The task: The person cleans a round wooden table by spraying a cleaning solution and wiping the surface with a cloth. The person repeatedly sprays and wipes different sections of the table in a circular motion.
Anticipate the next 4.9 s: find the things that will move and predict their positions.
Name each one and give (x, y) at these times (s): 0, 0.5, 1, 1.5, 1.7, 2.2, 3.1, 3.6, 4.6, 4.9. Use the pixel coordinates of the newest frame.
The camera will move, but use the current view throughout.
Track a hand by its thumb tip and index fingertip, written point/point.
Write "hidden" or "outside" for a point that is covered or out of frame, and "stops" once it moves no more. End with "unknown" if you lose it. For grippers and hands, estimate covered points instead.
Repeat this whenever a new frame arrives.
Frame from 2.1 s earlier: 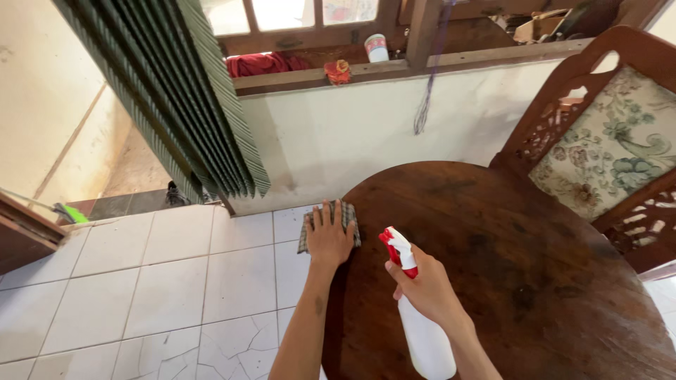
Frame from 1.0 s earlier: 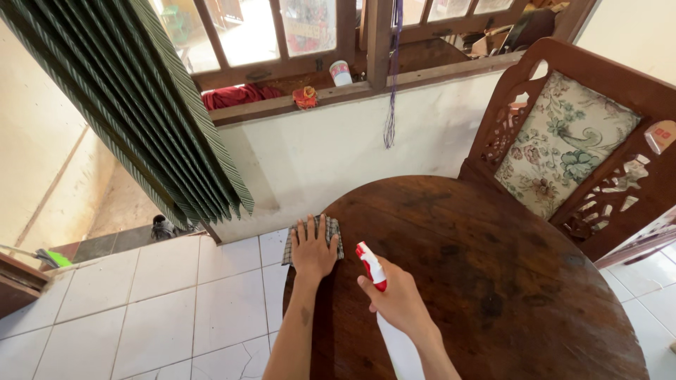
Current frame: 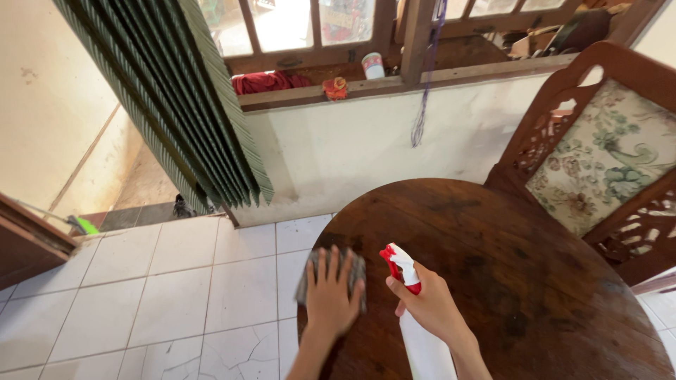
white spray bottle with red trigger: (420, 325) (418, 323) (411, 335) (416, 343) (430, 360) outside (362, 371) (351, 270) (342, 247) (331, 246)
gray checkered cloth: (332, 280) (324, 247) (319, 329) (319, 253) (315, 298) (328, 273) (390, 314) (455, 285) (416, 255) (416, 233)
left hand: (359, 282)/(348, 252) (349, 244)/(337, 218) (341, 326)/(315, 297) (338, 249)/(324, 225) (345, 300)/(332, 268) (355, 273)/(341, 245) (375, 330)/(380, 313) (380, 247)/(393, 225) (373, 220)/(374, 219) (361, 220)/(358, 221)
right hand: (389, 280)/(391, 265) (385, 278)/(391, 272) (371, 288)/(380, 277) (380, 297)/(385, 279) (405, 314)/(410, 301) (410, 339)/(425, 302) (413, 294)/(407, 292) (432, 288)/(445, 261) (391, 271)/(411, 241) (402, 246)/(408, 220)

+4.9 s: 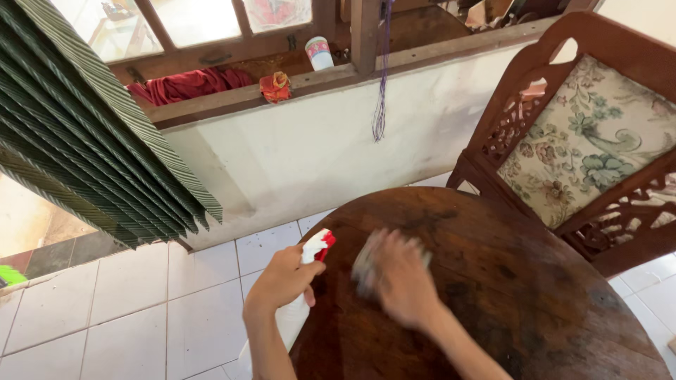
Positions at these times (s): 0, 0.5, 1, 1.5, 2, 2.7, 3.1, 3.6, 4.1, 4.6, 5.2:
white spray bottle with red trigger: (286, 306) (270, 303) (273, 305) (276, 303) (276, 303) (319, 291) (320, 298) (305, 288) (307, 282) (339, 291) (330, 294)
gray checkered cloth: (389, 264) (357, 307) (324, 238) (459, 228) (327, 276) (467, 361) (421, 237) (445, 203) (386, 207) (463, 234) (504, 268)
left hand: (320, 266)/(318, 263) (301, 261)/(303, 256) (302, 263)/(298, 263) (306, 260)/(312, 245) (304, 266)/(314, 259) (354, 262)/(355, 262) (360, 265)/(364, 259) (338, 252)/(340, 252) (338, 250)/(341, 247) (371, 267)/(378, 262) (362, 271)/(374, 251)
right hand: (375, 278)/(378, 245) (344, 337)/(336, 290) (305, 263)/(301, 233) (434, 224)/(455, 204) (313, 304)/(301, 265) (429, 367)/(447, 330) (388, 246)/(401, 214) (418, 205)/(431, 187) (367, 219)/(371, 192) (435, 241)/(446, 211) (472, 270)/(486, 238)

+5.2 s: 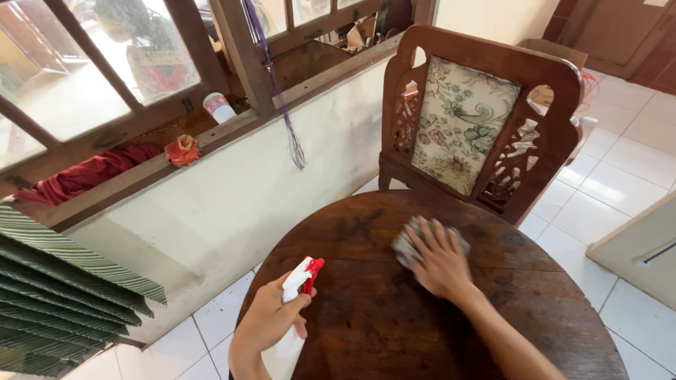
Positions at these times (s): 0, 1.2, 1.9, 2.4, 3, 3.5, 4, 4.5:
white spray bottle with red trigger: (285, 331) (357, 326) (444, 328) (436, 318) (410, 319) (420, 324) (443, 326) (441, 327)
gray checkered cloth: (430, 245) (521, 299) (483, 379) (520, 282) (487, 235) (539, 276) (530, 320) (531, 307)
left hand: (308, 297)/(314, 274) (388, 297)/(392, 293) (481, 297)/(483, 290) (464, 286)/(464, 278) (445, 287)/(441, 287) (461, 300)/(458, 299) (482, 307)/(481, 303) (484, 310)/(483, 308)
right hand: (409, 256)/(409, 224) (488, 311)/(490, 274) outside/(454, 351) (487, 290)/(502, 258) (461, 242)/(471, 217) (510, 286)/(518, 253) (495, 334)/(508, 292) (497, 322)/(512, 285)

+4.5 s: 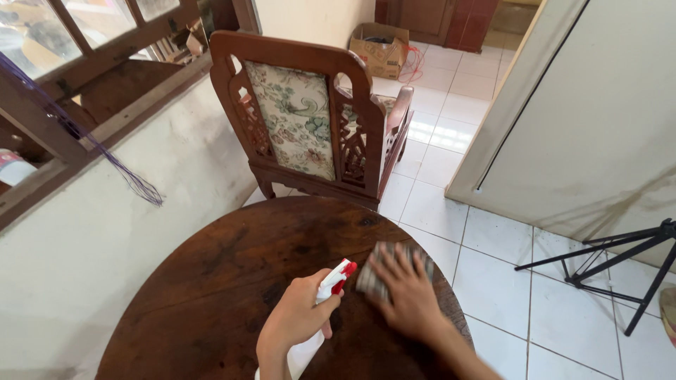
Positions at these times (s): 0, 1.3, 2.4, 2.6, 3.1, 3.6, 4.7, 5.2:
white spray bottle with red trigger: (304, 331) (311, 338) (325, 339) (320, 341) (300, 339) (280, 340) (286, 331) (283, 333)
gray checkered cloth: (393, 271) (419, 259) (418, 271) (412, 345) (393, 279) (384, 253) (336, 324) (354, 256)
left hand: (338, 299)/(340, 296) (351, 308)/(352, 304) (357, 312)/(360, 309) (353, 310)/(355, 308) (333, 301)/(335, 297) (306, 298)/(307, 294) stops
right hand: (371, 295)/(374, 257) (407, 269)/(417, 238) (398, 290)/(412, 255) (387, 378)/(392, 328) (368, 301)/(374, 262) (369, 276)/(366, 238) (329, 361)/(314, 318) (334, 280)/(332, 245)

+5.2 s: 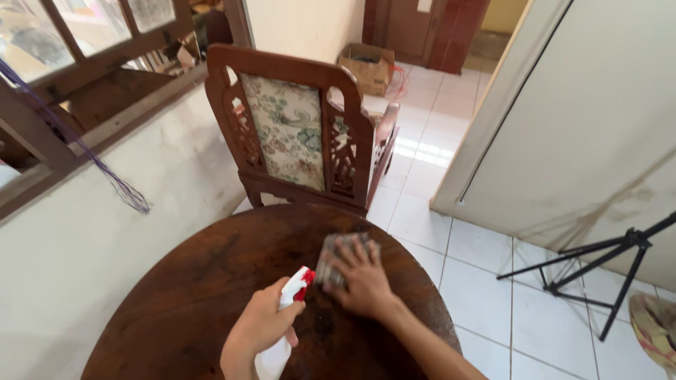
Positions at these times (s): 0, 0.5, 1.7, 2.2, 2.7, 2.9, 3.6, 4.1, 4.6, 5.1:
white spray bottle with red trigger: (277, 336) (272, 347) (229, 349) (226, 327) (209, 336) (194, 332) (183, 336) (160, 349) (148, 359) (144, 365)
gray checkered cloth: (346, 262) (392, 294) (340, 324) (326, 273) (274, 261) (295, 285) (246, 259) (258, 228) (241, 243) (224, 233)
left hand: (301, 305)/(303, 294) (295, 305)/(296, 299) (249, 297)/(250, 289) (249, 277)/(245, 275) (229, 289)/(231, 287) (212, 284)/(212, 283) (204, 286)/(205, 284) (173, 300)/(177, 298) (164, 304)/(165, 301) (158, 312)/(164, 303)
right hand: (326, 286)/(325, 252) (372, 324)/(369, 284) (339, 359)/(319, 319) (309, 299)/(304, 265) (265, 290)/(257, 255) (304, 311)/(278, 284) (243, 289)/(227, 264) (247, 249)/(237, 223) (233, 265)/(219, 239) (218, 249)/(208, 225)

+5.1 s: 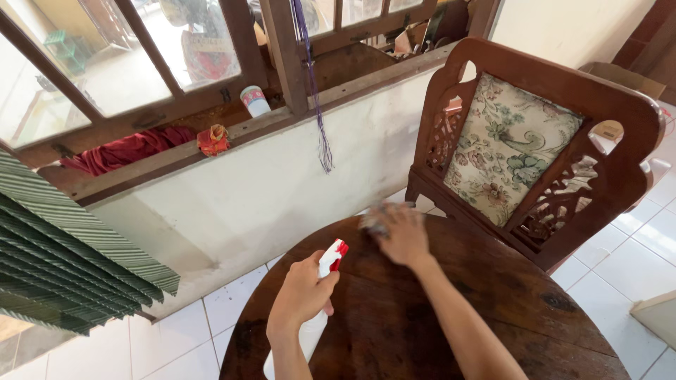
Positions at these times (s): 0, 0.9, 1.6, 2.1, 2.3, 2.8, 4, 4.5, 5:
white spray bottle with red trigger: (306, 315) outside outside outside (478, 368) (436, 309) (457, 273) (452, 285) (428, 334)
gray checkered cloth: (387, 222) (396, 368) (394, 361) (316, 322) (378, 378) (276, 297) (359, 214) (338, 247) (326, 337)
left hand: (333, 275)/(336, 268) (388, 340)/(388, 324) (426, 365)/(393, 317) (346, 305)/(323, 274) (400, 376)/(392, 333) (300, 292)/(278, 270) (380, 222)/(365, 198) (364, 265)/(353, 233) (357, 353)/(344, 313)
right hand: (376, 235)/(376, 208) outside/(382, 328) (448, 373)/(446, 342) (450, 373)/(440, 339) (438, 343)/(439, 332) (398, 277)/(406, 278) (423, 244)/(429, 247) (413, 259)/(418, 256) (380, 308)/(384, 295)

